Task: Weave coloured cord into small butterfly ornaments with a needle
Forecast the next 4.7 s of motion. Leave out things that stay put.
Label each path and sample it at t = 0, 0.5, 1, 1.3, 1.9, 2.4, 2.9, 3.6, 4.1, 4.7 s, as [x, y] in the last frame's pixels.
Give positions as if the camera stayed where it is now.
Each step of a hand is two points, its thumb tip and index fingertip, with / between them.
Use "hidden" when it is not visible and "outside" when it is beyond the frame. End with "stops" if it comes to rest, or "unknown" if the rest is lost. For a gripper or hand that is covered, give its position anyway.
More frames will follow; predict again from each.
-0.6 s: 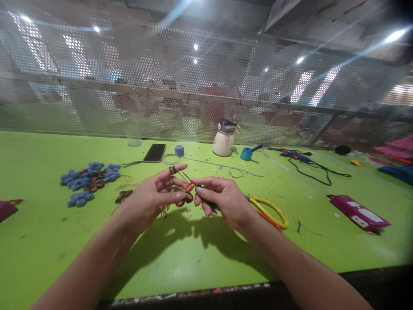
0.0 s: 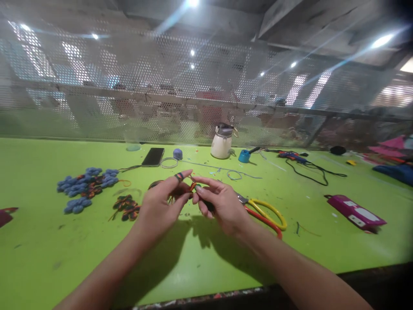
orange and navy cord butterfly: [190, 192] [180, 199] [178, 205] [180, 205] [184, 204] [183, 211] [185, 215] [181, 198] [188, 190] [172, 197]
crochet hook with dark green handle: [203, 195] [196, 192] [202, 197] [203, 196] [203, 193] [207, 202] [205, 208] [203, 200] [199, 199] [198, 198]
left hand: [189, 193]/[192, 172] [184, 196]/[186, 178] [183, 198]/[188, 184] [183, 198]/[188, 184] [186, 204]/[189, 177] [186, 205]/[190, 192] [190, 208]/[194, 196] [185, 199]/[188, 195] [189, 187]/[186, 172] [176, 193]/[173, 191]
right hand: [195, 189]/[190, 178] [193, 197]/[184, 188] [205, 201]/[186, 197] [207, 200]/[187, 195] [202, 199]/[187, 191] [207, 206]/[189, 205] [212, 209]/[190, 210] [204, 205]/[185, 199] [191, 193]/[187, 187] [201, 208]/[179, 197]

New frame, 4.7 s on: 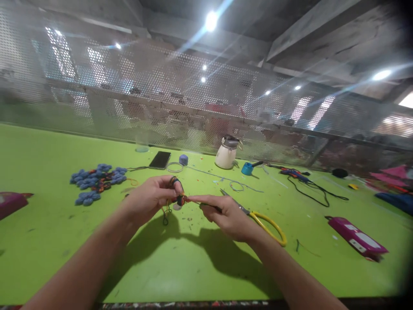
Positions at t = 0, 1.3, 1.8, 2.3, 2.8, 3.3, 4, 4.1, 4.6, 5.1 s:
orange and navy cord butterfly: [181, 199] [185, 206] [191, 201] [186, 205] [191, 198] stops
crochet hook with dark green handle: [204, 203] [208, 211] [206, 197] [202, 207] [207, 196] [206, 203] [212, 195] [211, 194] [210, 193] [215, 197]
left hand: [186, 196]/[183, 193] [193, 199]/[196, 188] [193, 197]/[196, 182] [191, 201]/[197, 190] [195, 192]/[197, 182] [198, 202]/[202, 184] [196, 194]/[195, 175] [195, 194]/[195, 175] [195, 197]/[194, 184] [194, 197]/[191, 189]
right hand: [206, 213]/[187, 200] [204, 212]/[187, 206] [203, 200]/[194, 191] [200, 211]/[187, 205] [203, 199]/[194, 190] [199, 203]/[193, 198] [210, 199]/[201, 188] [213, 198]/[201, 189] [219, 199]/[204, 193] [214, 201]/[202, 196]

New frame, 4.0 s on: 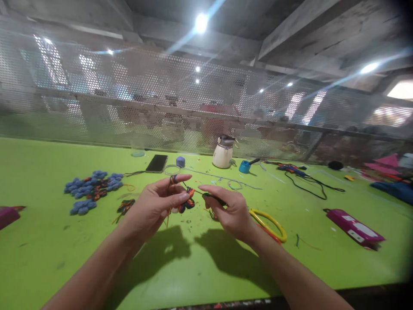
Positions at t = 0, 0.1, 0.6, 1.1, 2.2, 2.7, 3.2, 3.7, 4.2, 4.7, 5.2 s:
orange and navy cord butterfly: [188, 201] [187, 201] [187, 202] [188, 203] [193, 197] [190, 205] [190, 204] [188, 209] [188, 212] stops
crochet hook with dark green handle: [208, 195] [208, 195] [207, 194] [212, 198] [203, 202] [203, 203] [203, 202] [209, 204] [208, 208] [208, 206] [211, 205]
left hand: [192, 195]/[190, 177] [191, 195]/[190, 177] [190, 198]/[189, 186] [190, 199]/[187, 191] [193, 198]/[192, 171] [193, 203]/[187, 176] [191, 202]/[187, 177] [191, 204]/[192, 184] [191, 205]/[194, 190] [192, 205]/[194, 188] [195, 205]/[194, 184]
right hand: [206, 199]/[197, 189] [210, 199]/[197, 191] [216, 200]/[201, 194] [211, 202]/[199, 197] [198, 196]/[194, 189] [199, 201]/[192, 191] [201, 202]/[192, 193] [209, 207]/[193, 202] [216, 212]/[192, 207] [217, 210]/[193, 204] [213, 207]/[194, 202]

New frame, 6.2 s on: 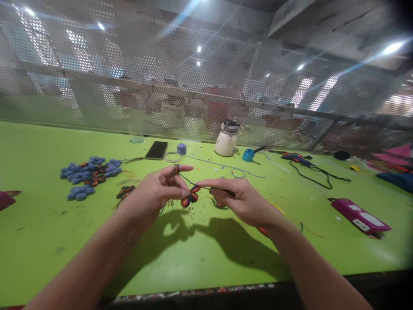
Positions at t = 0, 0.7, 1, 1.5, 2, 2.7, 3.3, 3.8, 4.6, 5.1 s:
right hand: [217, 196]/[196, 186] [211, 192]/[197, 183] [210, 192]/[196, 183] [210, 193]/[196, 185] [209, 195]/[195, 187] [206, 198]/[193, 191] [207, 195]/[194, 185] [208, 191]/[196, 182] [206, 192]/[195, 178] [206, 191]/[195, 177]

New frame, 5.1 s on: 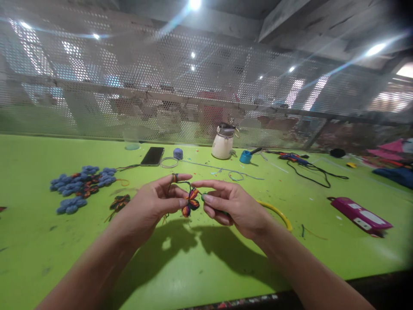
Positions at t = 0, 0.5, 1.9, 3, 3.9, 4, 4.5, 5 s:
left hand: [192, 201]/[190, 178] [193, 199]/[192, 180] [196, 201]/[184, 164] [192, 198]/[190, 174] [192, 199]/[191, 179] stops
right hand: [202, 198]/[190, 184] [201, 198]/[189, 184] [200, 196]/[191, 188] [203, 194]/[193, 184] [202, 192]/[204, 186] stops

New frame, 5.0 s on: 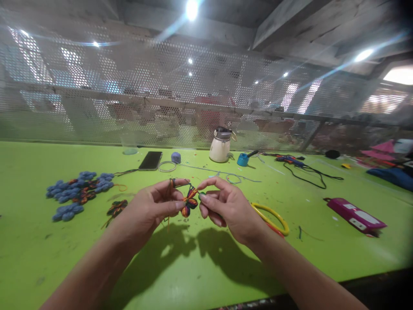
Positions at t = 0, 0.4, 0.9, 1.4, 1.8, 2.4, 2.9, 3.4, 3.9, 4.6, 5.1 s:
orange and navy cord butterfly: [190, 203] [189, 203] [190, 204] [190, 203] [192, 204] [187, 203] [184, 205] [185, 206] [185, 205] [184, 214] [185, 218]
crochet hook with dark green handle: [202, 196] [202, 196] [202, 197] [202, 197] [202, 198] [200, 197] [199, 201] [200, 201] [201, 200] [209, 204] [210, 211]
left hand: [189, 204]/[189, 183] [190, 203]/[189, 182] [189, 203]/[189, 182] [190, 202]/[188, 180] [192, 202]/[184, 169] [185, 202]/[186, 180] [183, 206]/[185, 184] [184, 205]/[188, 185] [185, 204]/[187, 183] [188, 207]/[191, 190] [189, 210]/[192, 196]
right hand: [198, 195]/[199, 190] [199, 196]/[195, 189] [199, 197]/[195, 189] [199, 197]/[190, 182] [199, 198]/[188, 181] [196, 197]/[189, 184] [195, 200]/[186, 188] [196, 201]/[187, 188] [199, 201]/[188, 190] [211, 211]/[193, 206] [216, 212]/[191, 210]

